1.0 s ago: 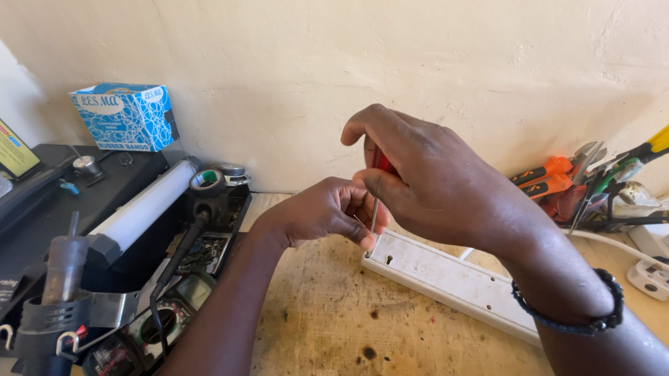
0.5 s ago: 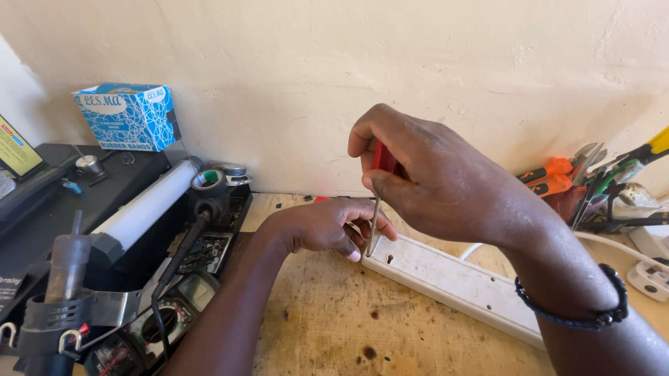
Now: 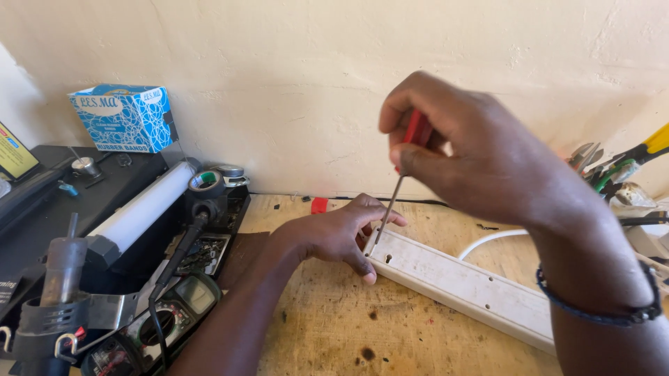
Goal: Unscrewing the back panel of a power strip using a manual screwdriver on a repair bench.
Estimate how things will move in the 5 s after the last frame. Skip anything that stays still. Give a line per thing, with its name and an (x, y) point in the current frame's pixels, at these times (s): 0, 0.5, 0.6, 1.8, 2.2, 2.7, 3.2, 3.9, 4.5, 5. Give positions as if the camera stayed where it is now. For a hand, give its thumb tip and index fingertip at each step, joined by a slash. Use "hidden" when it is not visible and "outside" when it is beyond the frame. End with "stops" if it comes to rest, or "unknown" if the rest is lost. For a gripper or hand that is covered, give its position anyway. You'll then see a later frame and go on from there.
white power strip: (467, 287) (447, 291) (433, 290) (429, 289) (417, 278) (384, 276) (379, 274) (385, 244) (383, 252) (384, 256)
red-handled screwdriver: (402, 172) (463, 148) (469, 166) (442, 223) (442, 223) (442, 223) (441, 221) (448, 224) stops
left hand: (373, 285)/(405, 226) (330, 263)/(363, 224) (321, 259)/(352, 225) (326, 260)/(351, 241) (353, 267)/(357, 246) (326, 249)/(328, 240) (324, 246)/(325, 236) (348, 235)/(344, 220) (386, 290)/(393, 237) (386, 288)/(396, 238)
right hand: (394, 148)/(390, 141) (469, 131)/(476, 123) (482, 155)/(488, 144) (487, 312)/(457, 282) (473, 265)/(471, 279) (504, 287)/(498, 273) (486, 229)/(481, 227) (456, 282)/(441, 232) (442, 294)/(439, 248) (472, 313)/(458, 252)

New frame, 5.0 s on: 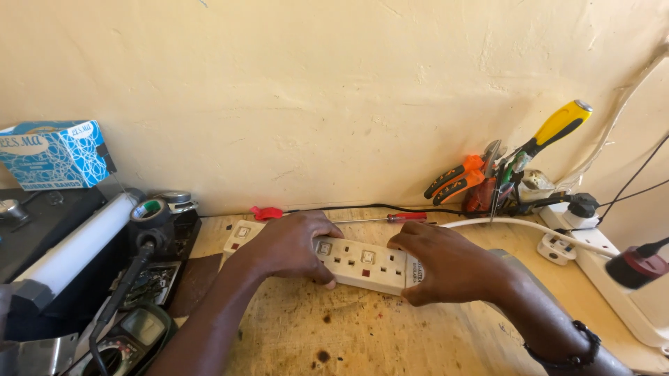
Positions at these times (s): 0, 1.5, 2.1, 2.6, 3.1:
white power strip: (327, 258) (333, 255) (338, 253) (334, 273) (334, 275)
left hand: (331, 288)/(339, 240) (327, 290)/(349, 241) (320, 262)/(343, 245) (310, 296)/(339, 250) (313, 303)/(340, 256)
right hand: (406, 298)/(394, 246) (399, 317)/(396, 256) (410, 303)/(396, 272) (381, 332)/(388, 297) (389, 321)/(377, 274)

